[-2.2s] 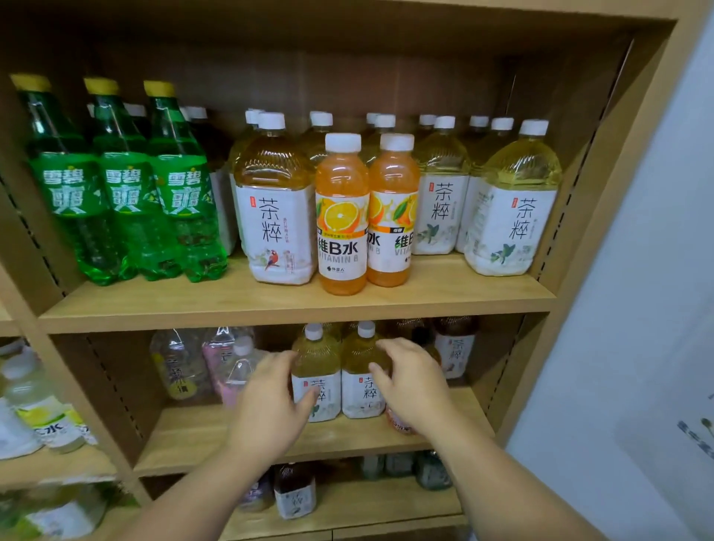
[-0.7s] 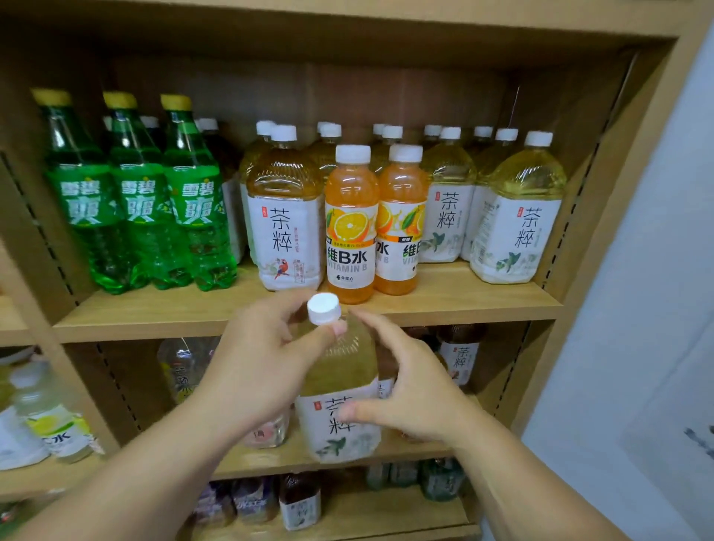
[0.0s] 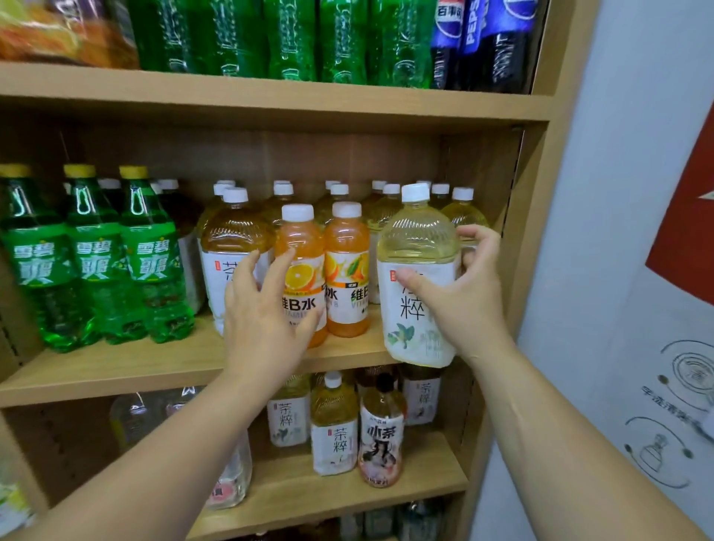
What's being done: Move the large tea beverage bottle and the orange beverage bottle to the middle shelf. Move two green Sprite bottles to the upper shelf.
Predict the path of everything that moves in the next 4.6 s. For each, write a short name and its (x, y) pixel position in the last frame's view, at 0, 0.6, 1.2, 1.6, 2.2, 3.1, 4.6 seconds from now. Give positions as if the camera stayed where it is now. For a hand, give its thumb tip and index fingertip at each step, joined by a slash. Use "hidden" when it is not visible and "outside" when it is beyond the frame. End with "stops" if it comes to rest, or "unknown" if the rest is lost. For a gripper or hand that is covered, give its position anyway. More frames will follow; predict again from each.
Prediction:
large green tea bottle with leaf label: (417, 279) (411, 275) (401, 266) stops
green Sprite bottle with yellow cap: (102, 259) (102, 259) (102, 259) (102, 259) (102, 259) (92, 260) outside
green Sprite bottle with yellow cap: (155, 259) (155, 259) (155, 259) (155, 259) (155, 259) (147, 258) outside
left hand: (320, 304)/(288, 251) (317, 333)/(304, 272) (313, 336)/(300, 275) (319, 327)/(305, 269) (171, 285)/(141, 235) (109, 253)/(114, 186) outside
right hand: (397, 273)/(452, 233) (411, 289)/(455, 245) (407, 311)/(401, 261) (400, 310)/(396, 255) (278, 253)/(284, 219) (135, 244)/(108, 187) outside

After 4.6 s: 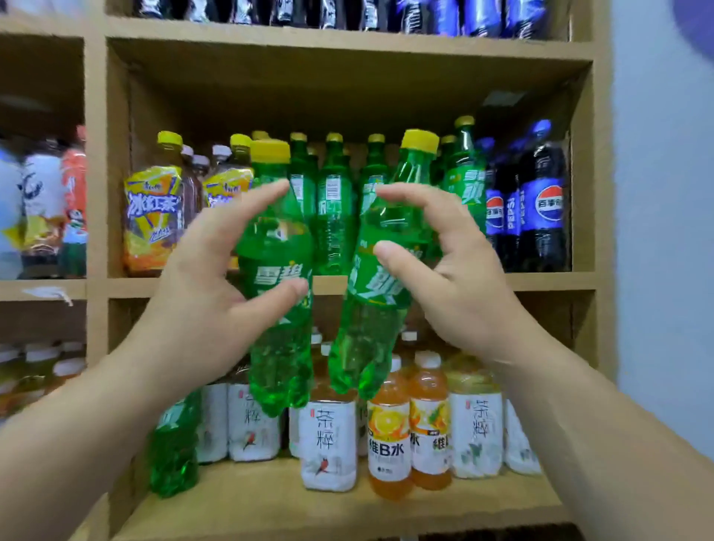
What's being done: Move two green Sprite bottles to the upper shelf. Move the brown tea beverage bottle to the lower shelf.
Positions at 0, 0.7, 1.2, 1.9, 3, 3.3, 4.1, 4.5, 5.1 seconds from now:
green Sprite bottle with yellow cap: (276, 281) (372, 176) (377, 197) (378, 198) hidden hidden hidden hidden hidden
green Sprite bottle with yellow cap: (385, 268) (436, 184) (426, 192) (422, 197) hidden hidden hidden hidden hidden
left hand: (303, 285)/(284, 184) (385, 145)/(363, 83) (388, 194)/(349, 145) (391, 238)/(354, 196) (356, 360)/(334, 310) outside/(285, 539) outside outside outside
right hand: (381, 247)/(377, 194) (428, 158)/(420, 127) (413, 198)/(411, 130) (416, 234)/(440, 183) (420, 354)/(425, 318) outside/(400, 519) outside outside outside

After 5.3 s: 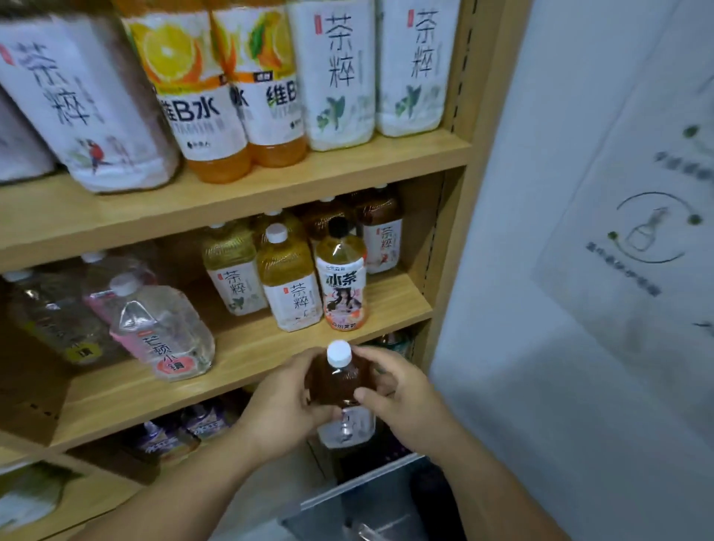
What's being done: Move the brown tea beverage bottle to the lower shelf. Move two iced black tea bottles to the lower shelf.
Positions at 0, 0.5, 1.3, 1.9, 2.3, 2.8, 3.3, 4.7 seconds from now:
dark brown tea bottle with white label: (341, 396) (410, 279) (400, 263) (390, 247) (389, 247) (395, 245) (405, 246) (405, 246)
left hand: (345, 416)/(337, 353) (413, 286)/(390, 242) (353, 288)/(318, 235) (358, 278)/(325, 248) (359, 269)/(328, 251) (360, 276)/(333, 251) (191, 232)/(169, 200) unknown
right hand: (360, 393)/(352, 350) (411, 313)/(435, 277) (391, 308)/(406, 264) (386, 302)/(400, 253) (388, 300)/(377, 256) (385, 284)/(388, 250) (246, 180)/(239, 165) unknown

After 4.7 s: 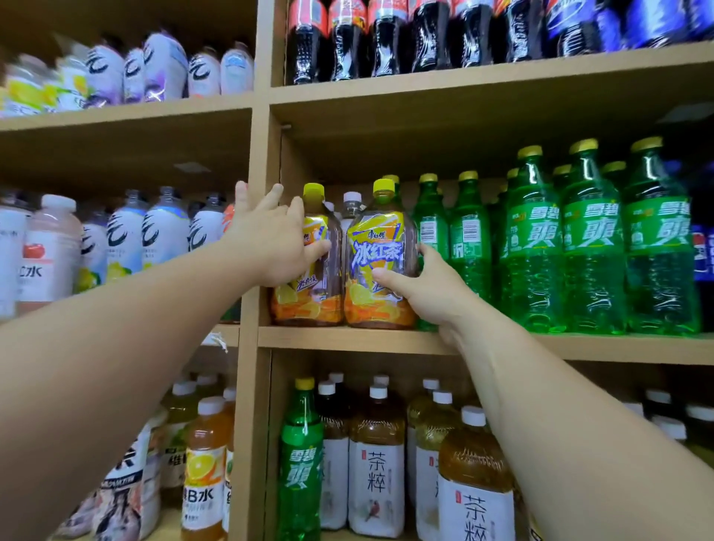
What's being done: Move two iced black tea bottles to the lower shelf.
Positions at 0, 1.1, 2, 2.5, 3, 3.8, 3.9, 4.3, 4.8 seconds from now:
iced black tea bottle with yellow cap: (309, 259) (295, 256) outside outside outside outside outside outside outside
iced black tea bottle with yellow cap: (380, 259) (423, 248) outside outside outside outside outside outside outside
left hand: (329, 234)/(293, 195) (302, 249)/(263, 180) outside outside outside outside outside outside outside
right hand: (373, 271)/(398, 253) (402, 264)/(427, 245) outside outside outside outside outside outside outside

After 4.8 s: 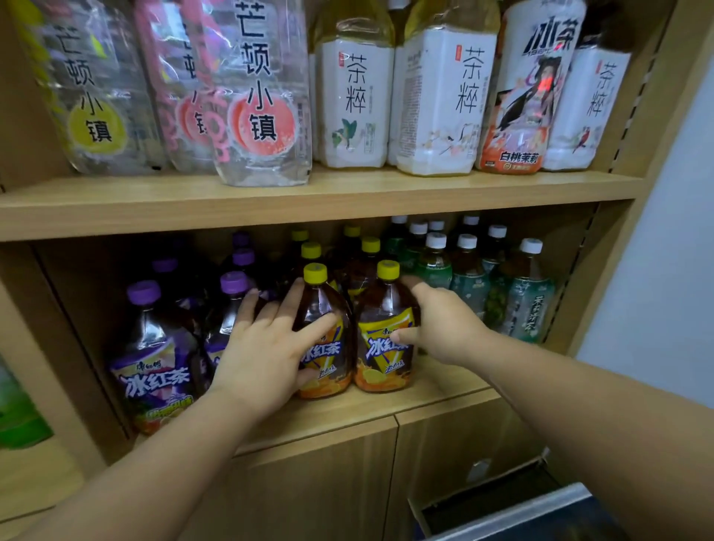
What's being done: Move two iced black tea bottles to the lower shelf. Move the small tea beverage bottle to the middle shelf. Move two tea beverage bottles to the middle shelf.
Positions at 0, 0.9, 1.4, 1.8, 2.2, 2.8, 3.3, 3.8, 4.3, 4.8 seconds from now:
iced black tea bottle with yellow cap: (386, 329) (383, 324) (339, 343) stops
left hand: (308, 387)/(323, 319) (316, 359)/(323, 296) outside unknown
right hand: (389, 336)/(400, 280) (377, 308)/(400, 287) outside/(247, 32) unknown

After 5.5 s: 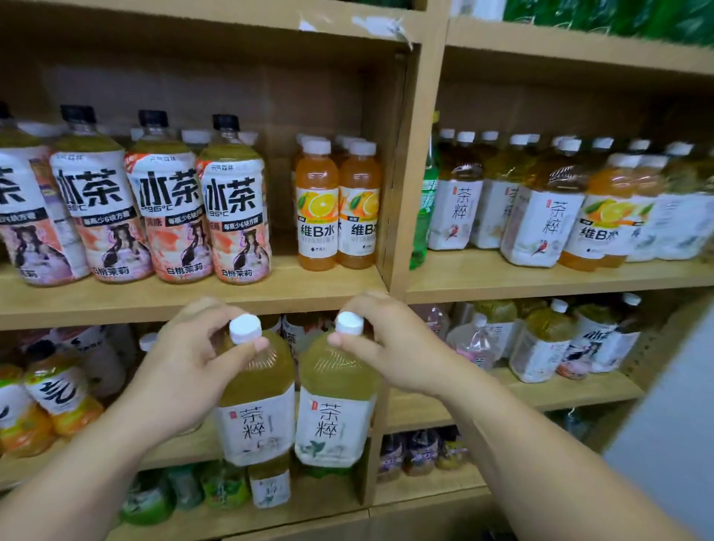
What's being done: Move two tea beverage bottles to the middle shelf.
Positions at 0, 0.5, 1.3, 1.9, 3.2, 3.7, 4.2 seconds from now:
yellow tea bottle with pale floral label: (255, 394) (534, 308) (556, 216) (593, 214) outside stops
large green tea bottle with leaf label: (337, 394) (539, 317) (587, 254) (599, 236) (621, 242) (556, 229) (583, 231)
amber tea bottle with parrot label: (546, 207) (546, 207) (546, 207) (546, 207) (591, 202) (474, 217) (466, 220)
left hand: (261, 340)/(258, 334) (500, 228)/(492, 236) (532, 146)/(517, 160) (556, 153)/(541, 122) (645, 207)/(615, 129) (530, 214)/(477, 142) (508, 214)/(468, 152)
right hand: (327, 332)/(345, 332) (587, 241)/(593, 253) (640, 172)/(638, 187) (641, 163)/(640, 167) (677, 166)/(674, 170) (594, 156)/(588, 155) (622, 155)/(617, 161)

